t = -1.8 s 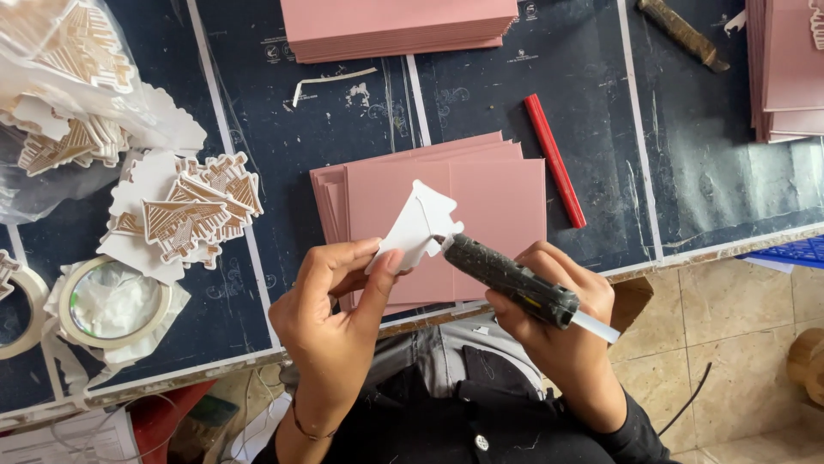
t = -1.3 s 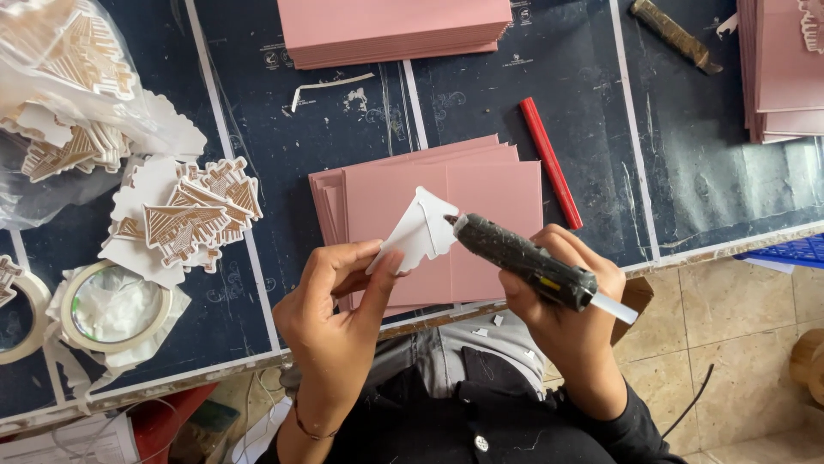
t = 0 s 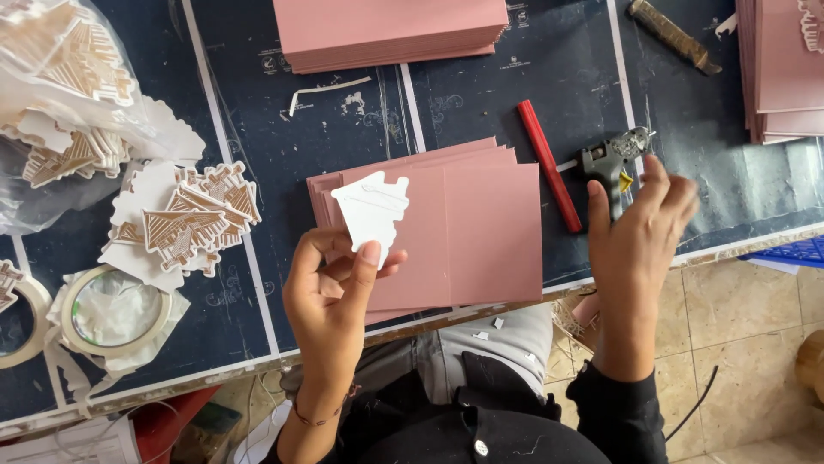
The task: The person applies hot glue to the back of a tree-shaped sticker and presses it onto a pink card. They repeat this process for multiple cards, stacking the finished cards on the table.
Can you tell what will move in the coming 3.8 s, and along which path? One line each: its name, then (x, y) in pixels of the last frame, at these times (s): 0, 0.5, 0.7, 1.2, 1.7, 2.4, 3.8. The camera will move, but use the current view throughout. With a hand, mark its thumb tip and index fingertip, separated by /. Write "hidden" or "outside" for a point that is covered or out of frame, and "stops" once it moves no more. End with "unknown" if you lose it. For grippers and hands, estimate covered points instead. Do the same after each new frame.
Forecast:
gold and white house-shaped sticker: (372, 211) (418, 229) (487, 176) (456, 221) (443, 241) (439, 254) (436, 253)
pink folded card: (444, 236) (444, 236) (443, 237) (427, 241) stops
left hand: (374, 251)/(363, 250) (439, 261)/(433, 248) (458, 274)/(459, 232) (421, 261)/(410, 246) (417, 261)/(402, 270) (418, 270)/(405, 284) (416, 266)/(400, 288)
right hand: (599, 183)/(644, 160) (460, 237)/(462, 228) (530, 192)/(538, 182) (498, 221)/(497, 218) (473, 241)/(481, 231) (472, 245)/(475, 239) (470, 240)/(473, 240)

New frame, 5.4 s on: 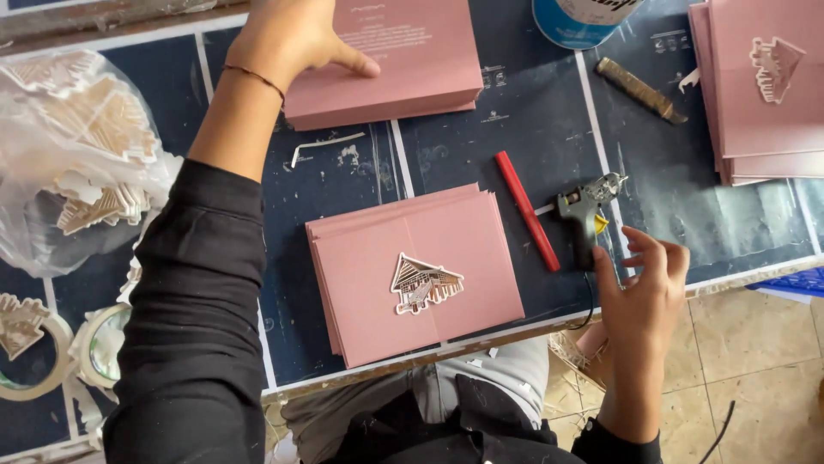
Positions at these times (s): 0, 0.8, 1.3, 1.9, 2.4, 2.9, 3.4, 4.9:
dark hot glue gun: (583, 209) (584, 210) (588, 208) (639, 239) (518, 270) (489, 284) (501, 308) (494, 305)
gold and white house-shaped sticker: (194, 274) (194, 274) (194, 274) (203, 268) (382, 318) (427, 283) (409, 276) (404, 270)
pink folded card: (384, 39) (403, 168) (419, 280) (408, 273) stops
right hand: (601, 253)/(625, 232) (573, 248)/(614, 220) (574, 230)/(611, 218) (643, 258)/(621, 242) (499, 315)/(491, 285) (439, 325)/(447, 291) (479, 322)/(476, 318) (471, 316)/(494, 314)

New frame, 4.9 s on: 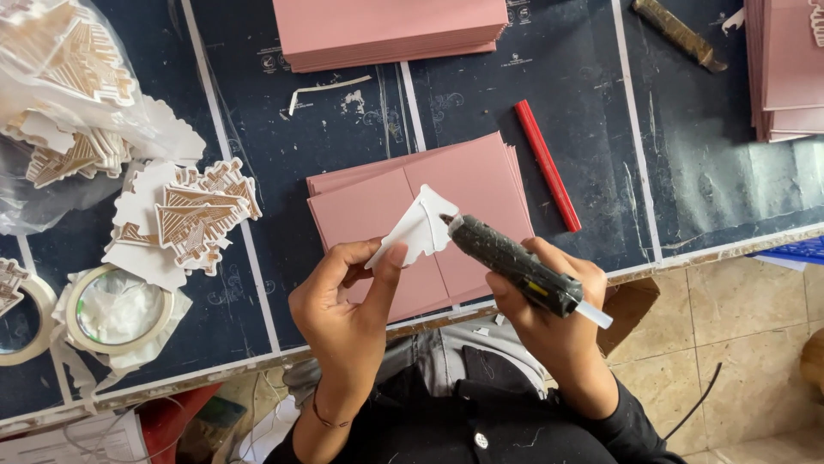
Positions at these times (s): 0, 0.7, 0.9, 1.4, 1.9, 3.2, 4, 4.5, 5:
dark hot glue gun: (515, 264) (504, 272) (526, 264) (619, 161) (612, 166) stops
gold and white house-shaped sticker: (418, 226) (409, 219) (414, 223) (408, 217) (456, 224) (488, 197) (493, 196) (497, 205) (447, 223)
left hand: (398, 253)/(388, 250) (386, 249)/(376, 246) (385, 251)/(377, 250) (384, 247)/(382, 243) (432, 255)/(429, 253) (411, 176)/(400, 182) (397, 133)/(396, 175) (428, 251)/(413, 245) (405, 275)/(407, 268)
right hand: (489, 276)/(511, 275) (483, 278)/(525, 297) (507, 270)/(531, 276) (600, 183)/(643, 169) (426, 292)/(448, 260) (520, 220)/(520, 213) (523, 219)/(523, 213) (527, 225)/(526, 219) (487, 240)/(492, 238)

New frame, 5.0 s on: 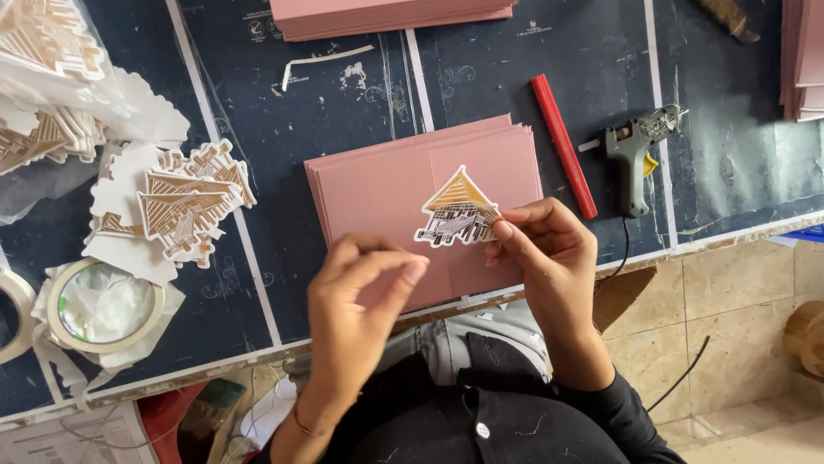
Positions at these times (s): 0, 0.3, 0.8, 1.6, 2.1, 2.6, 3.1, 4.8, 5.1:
gold and white house-shaped sticker: (460, 211) (463, 212) (445, 226) (439, 222) (438, 222) (438, 221) (438, 221) (453, 232) (453, 232)
pink folded card: (389, 5) (389, 5) hidden hidden hidden hidden hidden outside outside
left hand: (413, 266)/(414, 258) (215, 225)/(248, 217) (411, 250)/(402, 250) (413, 247)/(399, 259) (413, 246)/(400, 258) (413, 246)/(401, 259) (413, 249)/(399, 261) outside outside
right hand: (498, 226)/(504, 224) (504, 226)/(509, 223) (484, 237)/(490, 230) (478, 227)/(482, 216) (474, 228)/(480, 216) (472, 227)/(480, 214) (470, 227)/(479, 214) (611, 188)/(652, 166) (604, 189)/(654, 159)

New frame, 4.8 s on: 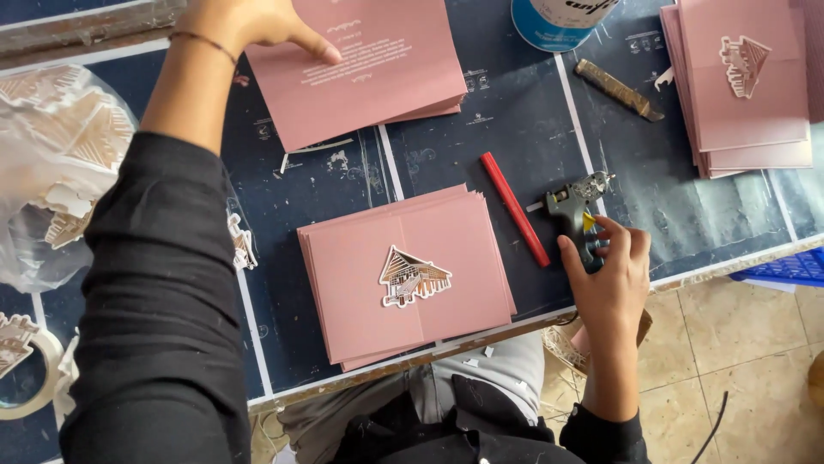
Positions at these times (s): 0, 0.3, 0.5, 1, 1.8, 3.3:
dark hot glue gun: (574, 206) (574, 211) (586, 208) (621, 222) (487, 273) (490, 286)
gold and white house-shaped sticker: (195, 272) (195, 272) (195, 272) (197, 273) (378, 305) (390, 249)
pink folded card: (357, 58) (368, 69) (392, 217) (403, 263) stops
left hand: (338, 61)/(288, 3) (328, 61)/(276, 25) (380, 230)/(381, 245) (215, 290)/(137, 289) (347, 310)/(347, 334) (370, 276)/(361, 274)
right hand: (565, 241)/(597, 221) (560, 242)/(598, 216) (561, 235)/(600, 214) (617, 232)/(619, 234) (434, 312)/(461, 285) (462, 300)/(468, 291)

